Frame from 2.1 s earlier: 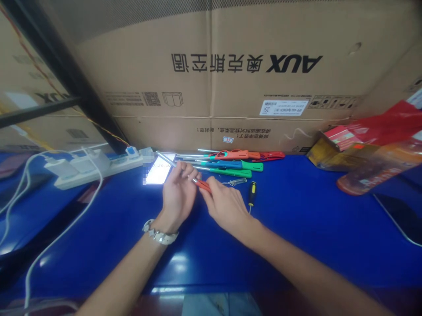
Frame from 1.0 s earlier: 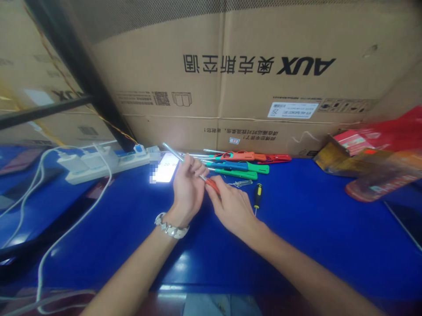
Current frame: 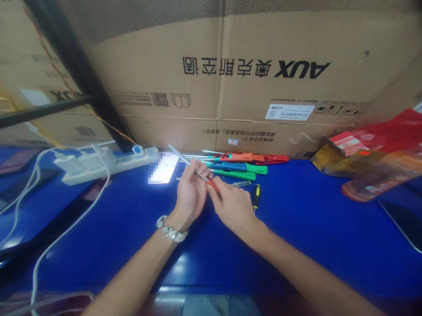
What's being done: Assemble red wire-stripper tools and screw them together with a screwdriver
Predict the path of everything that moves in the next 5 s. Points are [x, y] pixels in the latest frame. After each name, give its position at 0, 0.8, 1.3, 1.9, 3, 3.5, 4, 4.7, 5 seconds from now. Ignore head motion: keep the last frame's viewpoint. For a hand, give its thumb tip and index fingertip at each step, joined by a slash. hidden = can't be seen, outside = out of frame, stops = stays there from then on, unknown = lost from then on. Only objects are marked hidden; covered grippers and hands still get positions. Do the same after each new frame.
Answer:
orange tool with long metal tube: [212, 184] [219, 181] [222, 188] [231, 191] [219, 188] [226, 202] [228, 194] [215, 199] [215, 199]
black and yellow screwdriver: [256, 197] [256, 197] [256, 197] [256, 197] [256, 197] [261, 197] [259, 186] [243, 161] [251, 163]
left hand: [197, 157]/[196, 170] [215, 168]/[222, 170] [221, 177]/[225, 181] [236, 204]/[224, 185] [220, 199]/[202, 216] [228, 197]/[221, 201] [237, 200]/[235, 190] [221, 187]/[219, 186] [220, 186]/[217, 184]
right hand: [209, 187]/[209, 187] [214, 181]/[212, 191] [208, 189]/[211, 180] [232, 161]/[226, 172] [221, 193]/[217, 182] [244, 189]/[248, 191] [251, 183]/[257, 194] [233, 163]/[235, 164] [237, 163]/[239, 164]

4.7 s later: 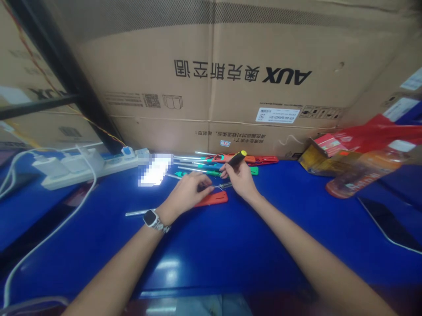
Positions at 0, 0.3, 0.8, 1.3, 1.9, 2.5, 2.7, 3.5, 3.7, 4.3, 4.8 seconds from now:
orange tool with long metal tube: [208, 200] [208, 200] [208, 200] [208, 200] [208, 200] [214, 198] [214, 197] [213, 196] [213, 196] [213, 196] [216, 199]
black and yellow screwdriver: [234, 162] [242, 164] [244, 166] [245, 166] [242, 164] [243, 161] [241, 162] [240, 164] [240, 163] [237, 166] [244, 161]
left hand: [214, 188]/[211, 188] [213, 187]/[209, 185] [213, 186]/[209, 183] [212, 183]/[212, 186] [214, 186]/[213, 187] [227, 205]/[222, 192] [225, 202]/[223, 195] [224, 201]/[221, 195] [224, 201]/[221, 194] [224, 201]/[221, 194] [222, 193]/[221, 194]
right hand: [225, 164]/[227, 165] [229, 164]/[231, 165] [230, 165]/[232, 165] [229, 165]/[233, 166] [228, 167]/[230, 169] [229, 167]/[234, 167] [227, 169]/[232, 168] [226, 170]/[231, 168] [226, 171]/[231, 168] [225, 173]/[228, 170] [229, 168]/[233, 167]

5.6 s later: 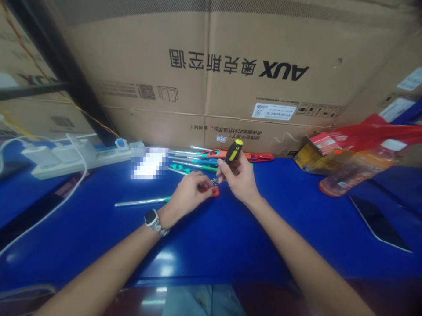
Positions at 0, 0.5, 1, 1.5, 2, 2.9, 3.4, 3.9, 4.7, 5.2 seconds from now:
black and yellow screwdriver: [232, 154] [231, 154] [229, 156] [229, 156] [224, 158] [222, 160] [222, 159] [224, 160] [222, 159] [216, 162]
left hand: [212, 189]/[212, 190] [212, 190]/[212, 190] [215, 193]/[214, 188] [216, 193]/[214, 188] [217, 189]/[215, 184] [223, 178]/[220, 176] [221, 180]/[223, 181] [220, 178]/[225, 181] [216, 193]/[215, 190] [216, 193]/[215, 190]
right hand: [219, 163]/[224, 162] [216, 164]/[223, 162] [217, 164]/[224, 164] [217, 165]/[223, 164] [213, 167]/[217, 164] [212, 169]/[219, 170] [217, 169]/[218, 169] [217, 170]/[212, 164] [211, 167]/[219, 167] [209, 170]/[215, 171]

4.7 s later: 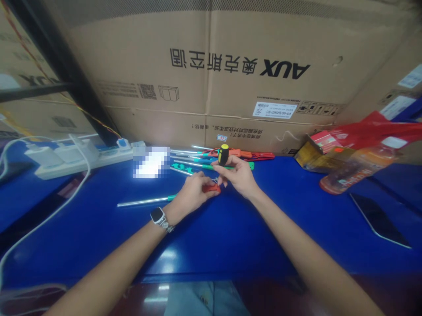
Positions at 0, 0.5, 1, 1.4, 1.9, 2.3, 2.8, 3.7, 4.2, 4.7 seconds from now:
orange tool with long metal tube: [208, 189] [207, 189] [207, 189] [208, 188] [208, 188] [198, 191] [209, 182] [226, 153] [222, 154] [222, 154]
black and yellow screwdriver: [223, 158] [217, 161] [229, 160] [225, 160] [231, 159] [240, 187] [249, 187] [265, 186] stops
left hand: [218, 192]/[216, 189] [218, 192]/[217, 189] [218, 192]/[216, 189] [218, 192]/[216, 189] [218, 193]/[215, 189] [197, 202]/[194, 187] [202, 186]/[206, 177] [217, 152]/[222, 149] [255, 154]/[255, 152] [264, 152]/[265, 152]
right hand: [213, 166]/[221, 166] [211, 169]/[217, 170] [223, 166]/[220, 167] [213, 166]/[219, 165] [214, 161]/[223, 165] [234, 188]/[249, 195] [223, 193]/[225, 177] [245, 157]/[239, 147] [265, 161]/[260, 152] [278, 159]/[273, 154]

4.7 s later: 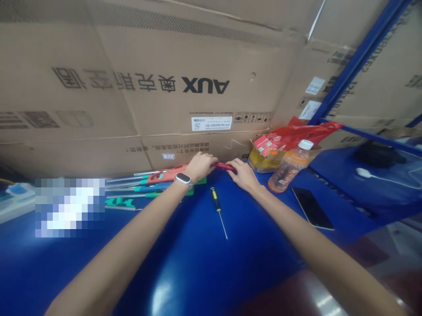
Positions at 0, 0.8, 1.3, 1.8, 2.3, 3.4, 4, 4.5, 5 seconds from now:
red plastic handle shell half: [222, 165] [155, 231] [158, 219] [162, 203] [160, 197] stops
red plastic handle shell half: [222, 168] [149, 241] stops
left hand: [215, 166]/[217, 165] [139, 247]/[142, 244] [137, 241]/[138, 223] [142, 214]/[143, 197] [141, 213]/[142, 208] [142, 210]/[146, 205] [140, 210]/[143, 208] stops
right hand: [229, 170]/[225, 166] [154, 245]/[149, 232] [157, 230]/[150, 219] [156, 214]/[158, 204] [157, 208]/[155, 204] [155, 213]/[153, 201] [152, 214]/[150, 202] [155, 212]/[151, 203] [152, 214]/[150, 203]

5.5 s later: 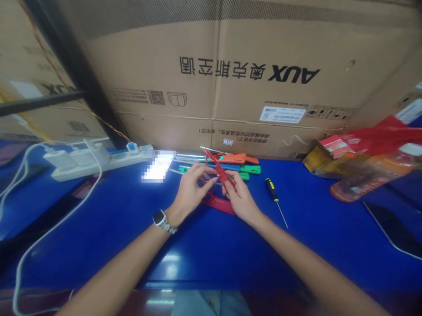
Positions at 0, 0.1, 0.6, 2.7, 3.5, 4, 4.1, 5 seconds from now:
left hand: [216, 178]/[217, 174] [217, 178]/[218, 176] [215, 177]/[217, 176] [215, 176]/[214, 180] [207, 172]/[203, 180] [216, 175]/[212, 186] [216, 175]/[213, 186] [208, 186]/[209, 184]
right hand: [225, 180]/[221, 175] [224, 181]/[220, 175] [221, 184]/[218, 176] [222, 182]/[218, 176] [225, 172]/[223, 172] [213, 182]/[212, 181] [214, 181]/[213, 183] [217, 185]/[214, 185]

